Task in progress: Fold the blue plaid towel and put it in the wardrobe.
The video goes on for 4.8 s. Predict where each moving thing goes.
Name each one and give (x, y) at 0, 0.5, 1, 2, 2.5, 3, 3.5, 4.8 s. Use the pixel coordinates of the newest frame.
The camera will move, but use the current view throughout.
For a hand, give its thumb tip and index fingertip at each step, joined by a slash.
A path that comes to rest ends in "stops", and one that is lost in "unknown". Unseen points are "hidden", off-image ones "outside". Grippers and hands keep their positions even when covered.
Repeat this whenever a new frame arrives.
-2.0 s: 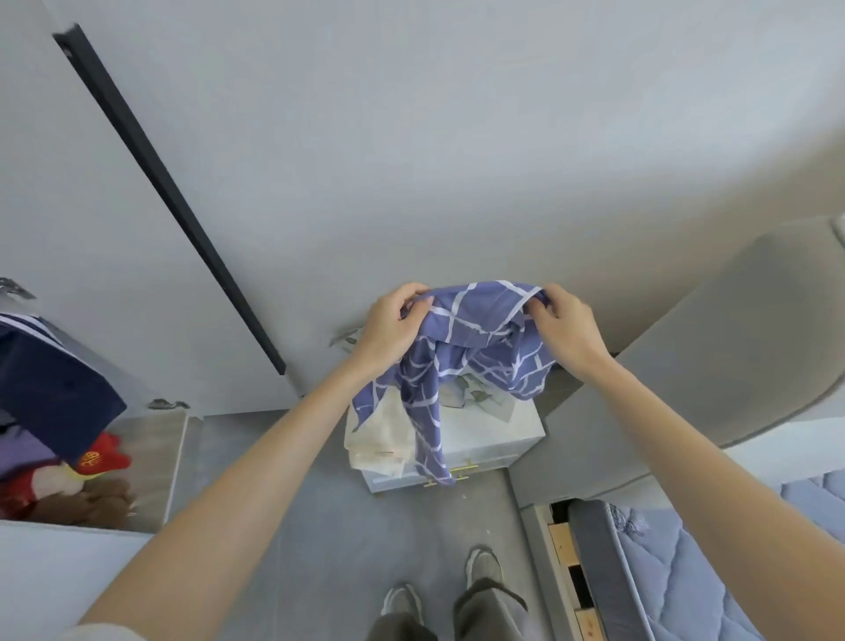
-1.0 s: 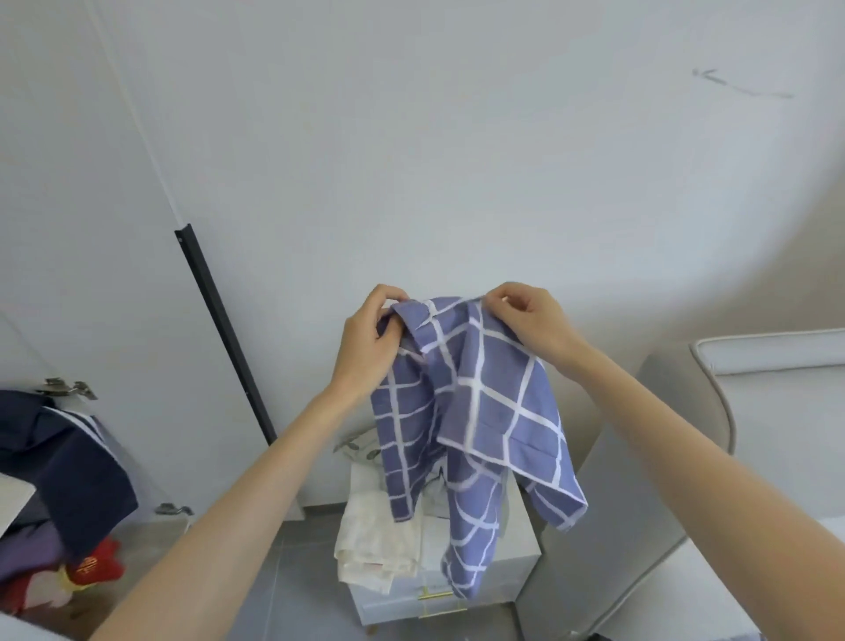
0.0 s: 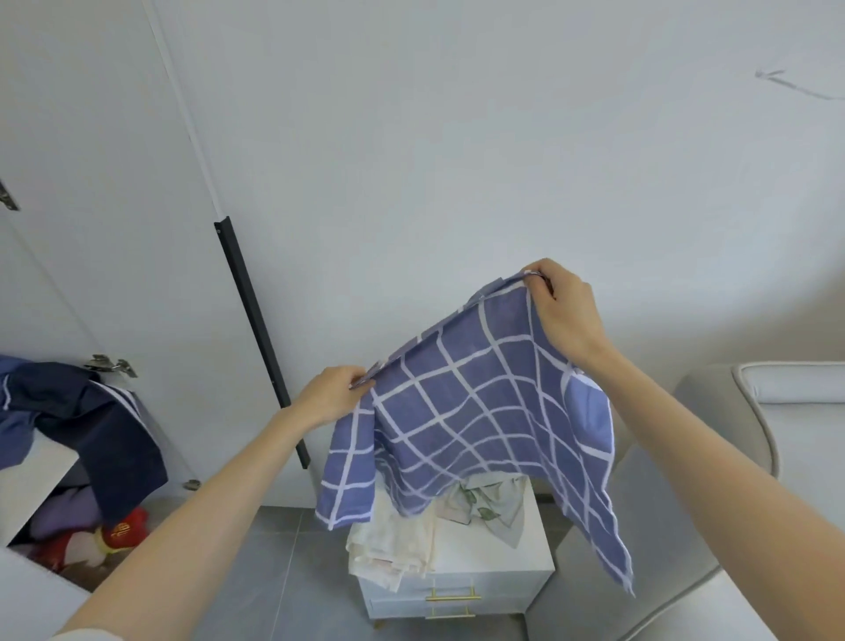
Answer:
blue plaid towel: (475, 403) (450, 397) (434, 445) (438, 486) (435, 473) (444, 465) (449, 473) (323, 441)
left hand: (372, 379)/(358, 400) (374, 355)/(375, 376) (434, 358)/(446, 368) (427, 354)/(430, 365) (432, 365)/(439, 361) (441, 355)/(431, 363) (429, 339)/(454, 350) (225, 332)/(236, 339)
right hand: (536, 272)/(516, 280) (509, 330)/(524, 326) (452, 382)/(469, 359) (510, 369)/(508, 347) (508, 399)/(472, 395) (459, 360)/(462, 367) (448, 349)/(460, 365) (404, 449)/(420, 449)

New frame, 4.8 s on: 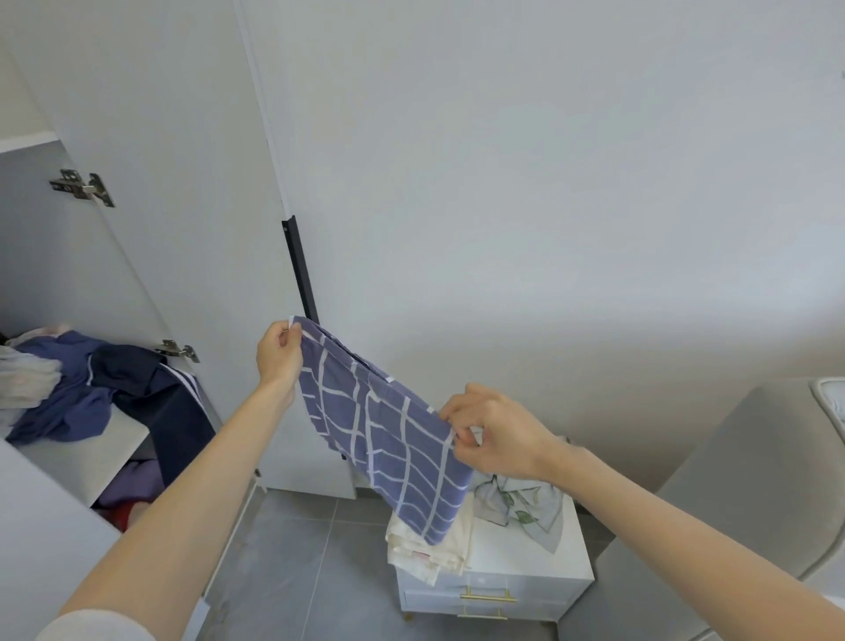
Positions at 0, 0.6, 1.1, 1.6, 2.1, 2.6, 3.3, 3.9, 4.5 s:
blue plaid towel: (385, 430) (324, 422) (316, 418) (377, 426) (452, 348) (472, 438) (465, 510) (468, 520) (466, 526)
left hand: (294, 323)/(303, 330) (285, 333)/(297, 340) (279, 321)/(294, 328) (282, 337)/(290, 343) (368, 312)/(374, 317) (387, 446)/(392, 451) (391, 505)/(395, 513) (416, 467)/(414, 469) (401, 535)/(399, 546)
right hand: (465, 442)/(484, 443) (454, 431)/(443, 399) (361, 403)/(362, 365) (477, 344)/(469, 349) (550, 320)/(532, 314) (562, 475)/(547, 470) (554, 543)/(542, 543) (531, 499)/(530, 504) (511, 560)/(519, 558)

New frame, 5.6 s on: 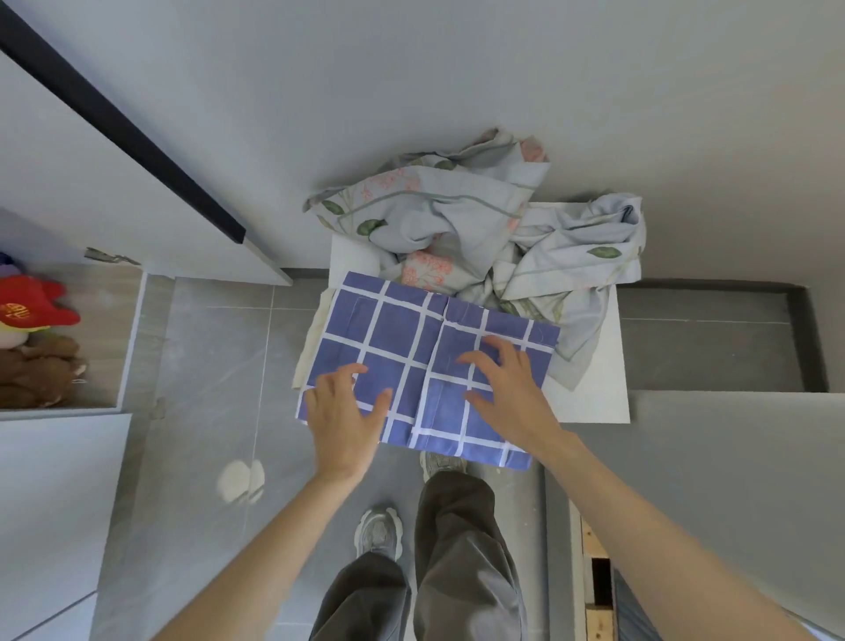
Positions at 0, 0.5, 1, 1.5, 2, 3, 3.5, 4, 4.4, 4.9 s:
blue plaid towel: (430, 370) (424, 376) (423, 375) (119, 291) hidden hidden hidden hidden hidden hidden
left hand: (383, 389)/(364, 370) (398, 432)/(368, 450) (429, 430)/(426, 434) outside unknown
right hand: (468, 391)/(462, 362) (436, 329)/(449, 289) (443, 318)/(454, 315) (149, 112)/(85, 44) unknown

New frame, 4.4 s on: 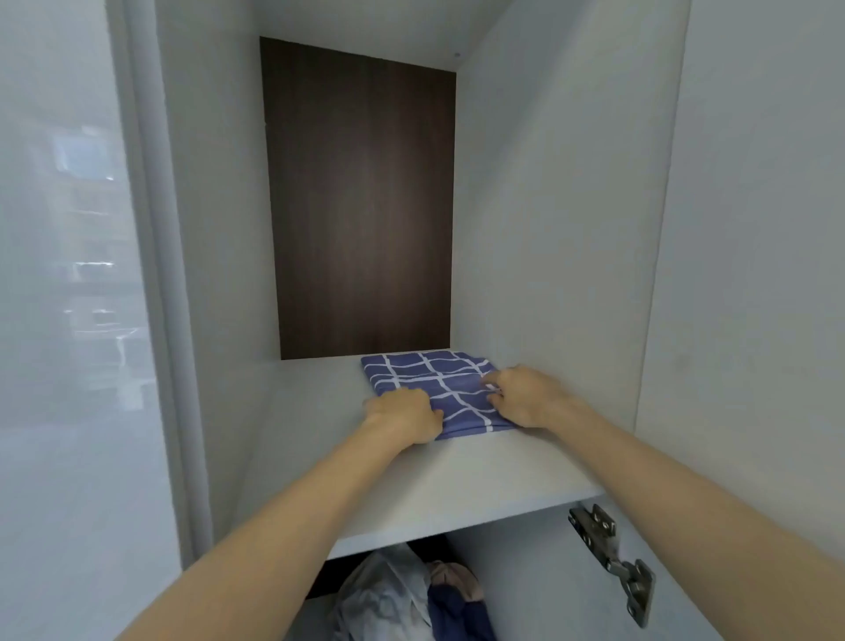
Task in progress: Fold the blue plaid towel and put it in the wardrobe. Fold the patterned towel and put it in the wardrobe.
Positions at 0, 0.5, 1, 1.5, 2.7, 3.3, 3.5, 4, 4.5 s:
blue plaid towel: (438, 390) (409, 495) stops
left hand: (440, 405)/(421, 402) (445, 564)/(462, 482) unknown
right hand: (486, 388)/(478, 376) (586, 607)/(546, 544) unknown

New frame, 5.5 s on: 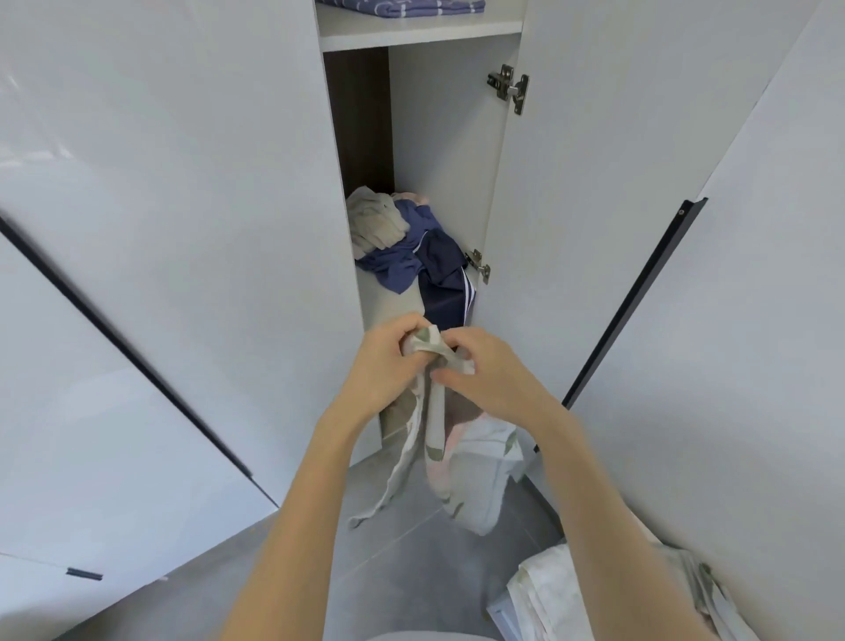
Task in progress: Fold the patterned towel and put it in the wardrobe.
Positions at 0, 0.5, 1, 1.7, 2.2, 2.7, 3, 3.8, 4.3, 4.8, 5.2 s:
pale floral patterned towel: (456, 436) (461, 426) (458, 452) (453, 406) (443, 458) (422, 481) (444, 465) (440, 474) (436, 496) (472, 497) (459, 510)
left hand: (428, 356)/(431, 351) (446, 404)/(449, 393) (420, 357)/(417, 385) (421, 408)/(419, 410) (401, 378)/(381, 409) (425, 341)/(439, 340) (450, 412)/(445, 400) (381, 373)/(397, 376) (435, 433)/(452, 395) (478, 403)/(479, 412) (482, 399)/(484, 411)
right hand: (432, 368)/(428, 349) (499, 311)/(501, 325) (499, 364)/(506, 353) (511, 316)/(519, 343) (496, 349)/(504, 328) (436, 399)/(471, 424) (477, 348)/(483, 362) (500, 375)/(513, 380) (483, 376)/(466, 374) (481, 382)/(467, 384) (486, 404)/(471, 390)

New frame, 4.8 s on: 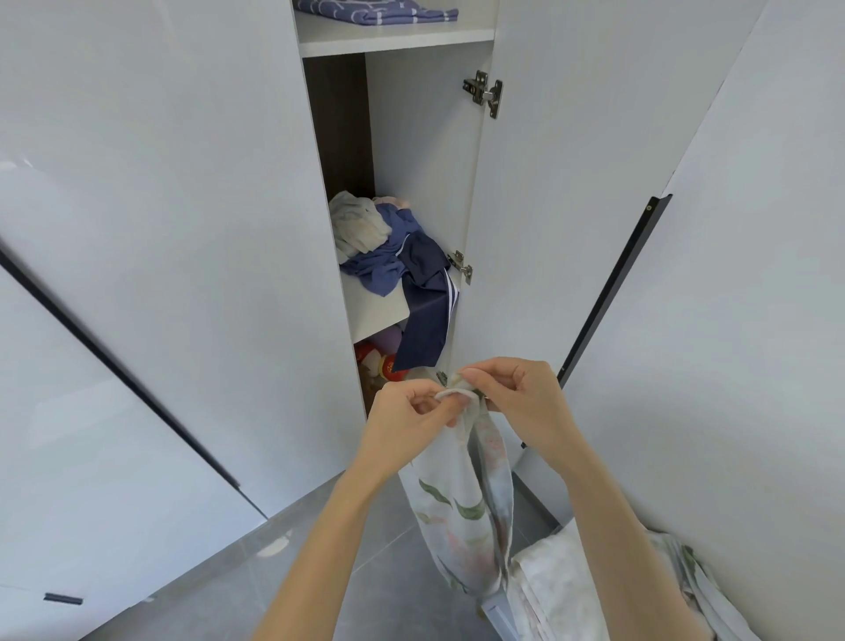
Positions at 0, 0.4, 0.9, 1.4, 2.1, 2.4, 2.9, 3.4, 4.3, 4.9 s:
pale floral patterned towel: (462, 482) (451, 496) (482, 455) (488, 415) (417, 443) (407, 432) (433, 441) (417, 471) (402, 443) (386, 403)
left hand: (465, 393)/(466, 401) (468, 389)/(471, 400) (449, 442)/(436, 425) (406, 471)/(411, 456) (281, 336)/(289, 331) (282, 337)/(292, 334) (464, 397)/(458, 368) (435, 325)/(395, 357) (353, 275)/(326, 307) (315, 248)/(298, 289)
right hand: (467, 372)/(454, 373) (473, 393)/(457, 380) (550, 324)/(527, 322) (590, 295)/(574, 290) (591, 348)/(573, 340) (572, 370)/(553, 366) (459, 336)/(459, 336) (461, 414)/(463, 407) (461, 436)/(465, 414) (458, 429)/(465, 450)

